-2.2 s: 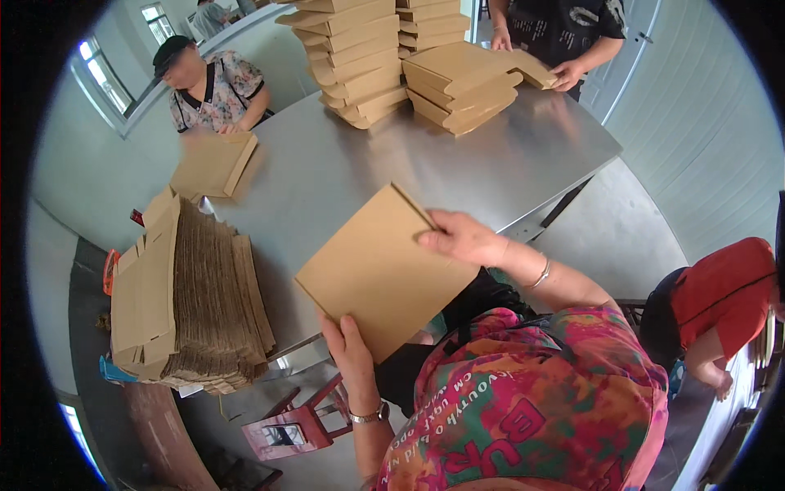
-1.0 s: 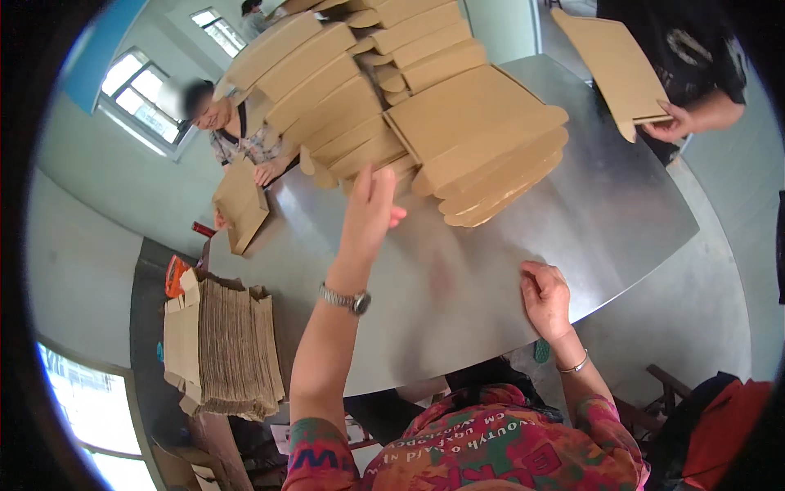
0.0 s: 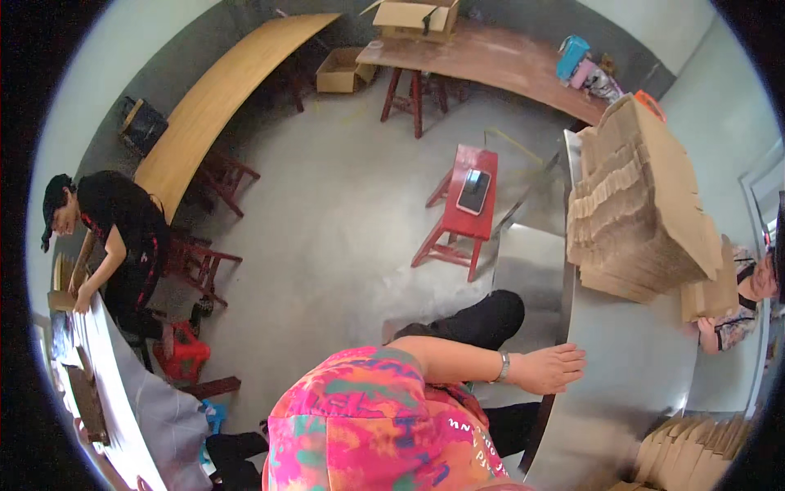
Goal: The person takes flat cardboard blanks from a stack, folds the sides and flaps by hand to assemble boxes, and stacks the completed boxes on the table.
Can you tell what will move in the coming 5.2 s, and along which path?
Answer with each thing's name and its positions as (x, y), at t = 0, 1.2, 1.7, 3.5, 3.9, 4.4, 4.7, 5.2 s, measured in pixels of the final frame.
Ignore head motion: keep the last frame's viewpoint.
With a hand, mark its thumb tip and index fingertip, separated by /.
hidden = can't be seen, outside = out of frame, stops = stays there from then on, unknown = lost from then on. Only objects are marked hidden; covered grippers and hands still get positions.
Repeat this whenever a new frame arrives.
brown cardboard box blank: (671, 184) (671, 184) (673, 185) hidden (608, 414) (611, 380) stops
left hand: (560, 392)/(580, 372) (614, 347)/(633, 338) (677, 244)/(668, 229) (748, 215)/(759, 206) (557, 391)/(560, 397) (573, 359)/(576, 363) (576, 327)/(582, 325) (577, 345)/(582, 342)
right hand: (580, 463)/(585, 453) outside outside (427, 481)/(435, 475) (543, 463)/(551, 464) (578, 418)/(579, 420) (577, 418)/(576, 419) (569, 421)/(571, 423)

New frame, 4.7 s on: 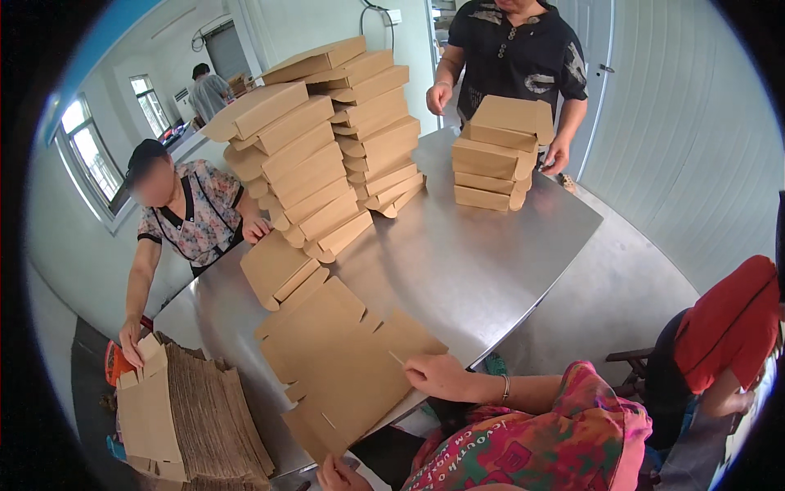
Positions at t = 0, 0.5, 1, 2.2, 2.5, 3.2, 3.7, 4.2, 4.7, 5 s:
brown cardboard box blank: (343, 362) (343, 362) (333, 382) (341, 389) (334, 388) (342, 377) (338, 388) (349, 398) (365, 419) (366, 415)
left hand: (346, 459)/(337, 452) (357, 443)/(349, 437) (342, 449)/(299, 444) (340, 438)/(329, 436) (328, 422)/(323, 428) (287, 385)/(291, 393) (301, 402)/(303, 408) (316, 421)/(311, 420) (325, 434)/(319, 424) (323, 432)/(314, 423)
right hand: (410, 373)/(411, 370) (420, 378)/(418, 370) (419, 370)/(411, 329) (407, 367)/(403, 357) (389, 366)/(387, 348) (353, 312)/(362, 317) (366, 338)/(375, 333) (377, 356)/(370, 342) (396, 365)/(378, 350) (393, 360)/(376, 345)

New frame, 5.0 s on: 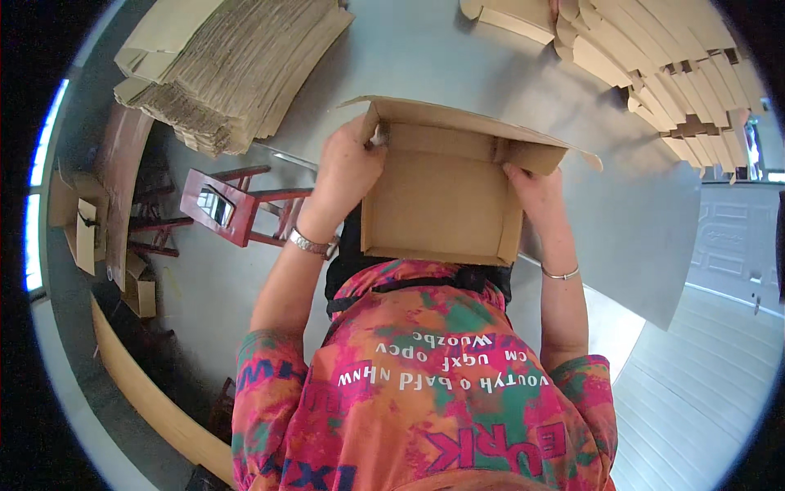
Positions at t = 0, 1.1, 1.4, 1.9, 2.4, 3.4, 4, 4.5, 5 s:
brown cardboard box blank: (444, 182) (392, 166) (395, 172) (410, 159) (414, 158) (415, 162) (417, 150) (521, 89) (468, 81)
left hand: (373, 145)/(377, 128) (339, 135)/(346, 122) (340, 130)/(344, 120) (367, 122)/(391, 95) (359, 138)/(353, 131) (375, 144)/(367, 97) (374, 136)/(364, 87) (373, 87)/(375, 60) (439, 133)/(443, 112)
right hand: (511, 169)/(516, 141) (471, 159)/(472, 130) (481, 177)/(470, 146) (480, 153)/(471, 112) (482, 150)/(485, 129) (509, 120)/(490, 133) (508, 110)/(492, 124) (567, 107)/(540, 96) (542, 111)/(519, 106)

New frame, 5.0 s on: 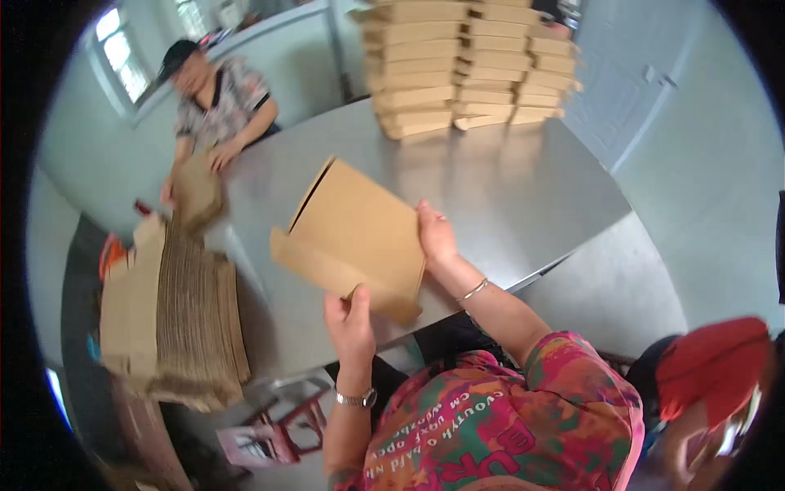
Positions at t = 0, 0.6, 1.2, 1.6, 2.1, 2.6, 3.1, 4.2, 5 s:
brown cardboard box blank: (356, 239) (578, 158) (551, 153) (547, 156) (516, 147) (501, 168) outside stops
brown cardboard box blank: (133, 301) (133, 301) (133, 301) (133, 301) (133, 301) (127, 306) (131, 278) (129, 290) (75, 263)
left hand: (368, 289)/(359, 273) (401, 261)/(398, 246) (400, 295)/(399, 280) (401, 298)/(400, 283) (398, 299)/(396, 287) (161, 291)/(151, 291) (158, 294)/(148, 294) (156, 292)/(149, 284) (78, 313)/(77, 314)
right hand: (422, 203)/(406, 213) (487, 216)/(487, 209) (548, 175)/(569, 183) (554, 188)/(565, 178) (497, 183)/(502, 157) (519, 179)/(519, 153) (495, 194)/(493, 172) (457, 237)/(447, 229) (454, 239)/(445, 231)

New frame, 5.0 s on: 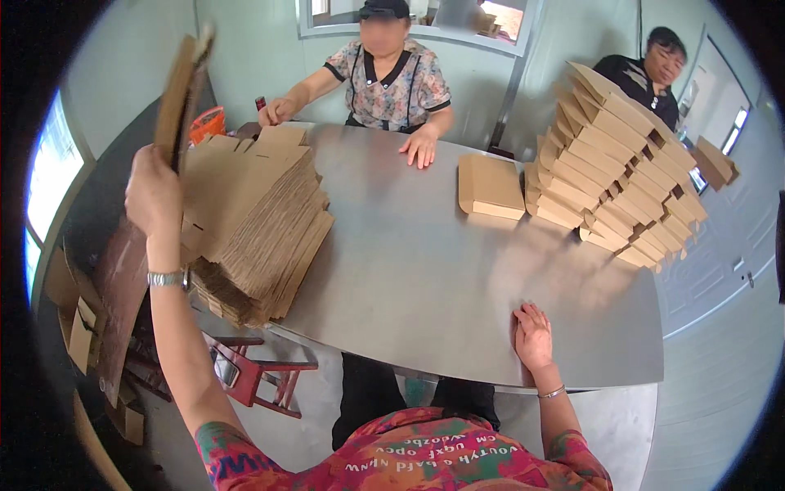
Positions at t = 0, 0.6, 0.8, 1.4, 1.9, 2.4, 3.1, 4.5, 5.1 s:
brown cardboard box blank: (179, 110) (216, 143) (206, 126) (155, 59) (422, 289) (411, 288) (410, 287) (416, 303) (419, 303)
left hand: (156, 151)/(153, 151) (212, 166)/(210, 170) (194, 159)/(191, 159) (114, 151)/(107, 145) (413, 353)/(416, 348) (416, 373)/(419, 368) (383, 376)/(386, 368) (375, 370)/(374, 356) (379, 361)/(358, 326)
right hand: (521, 324)/(518, 313) (519, 323)/(516, 313) (519, 323)/(517, 312) (521, 322)/(518, 312) (519, 344)/(518, 337) (499, 343)/(508, 332) (477, 344)/(486, 329) (486, 342)/(488, 320) (484, 341)/(484, 319)

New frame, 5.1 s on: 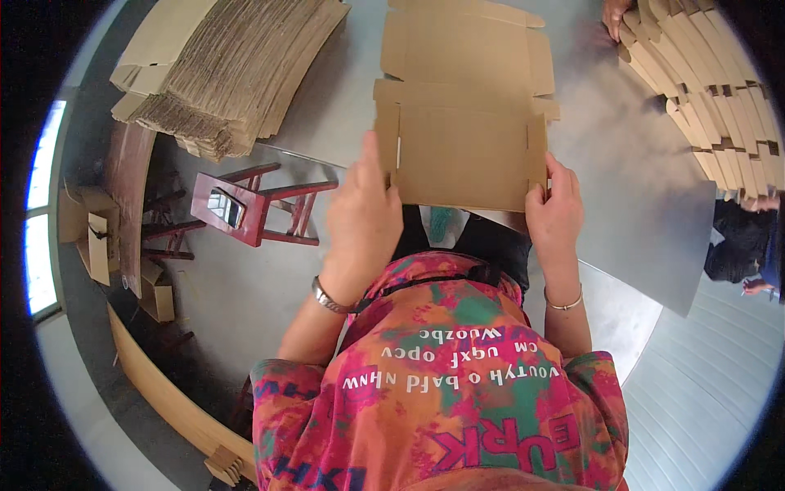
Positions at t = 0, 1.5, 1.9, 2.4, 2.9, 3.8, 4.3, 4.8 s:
brown cardboard box blank: (466, 110) (468, 114) (476, 104) (468, 170) (452, 194) (444, 188) (507, 148) (627, 120)
left hand: (398, 190)/(370, 140) (389, 64)/(377, 61) (405, 72)/(400, 75) (397, 130)/(396, 117) (383, 134)/(386, 118) (387, 126)/(378, 95) (397, 76)/(396, 41) (385, 49)/(386, 16)
right hand: (542, 186)/(547, 156) (555, 79)/(557, 87) (537, 93)/(536, 92) (544, 155)/(548, 128) (516, 169)/(507, 151) (504, 153)/(519, 124) (555, 160)/(555, 143) (644, 151)/(636, 152)

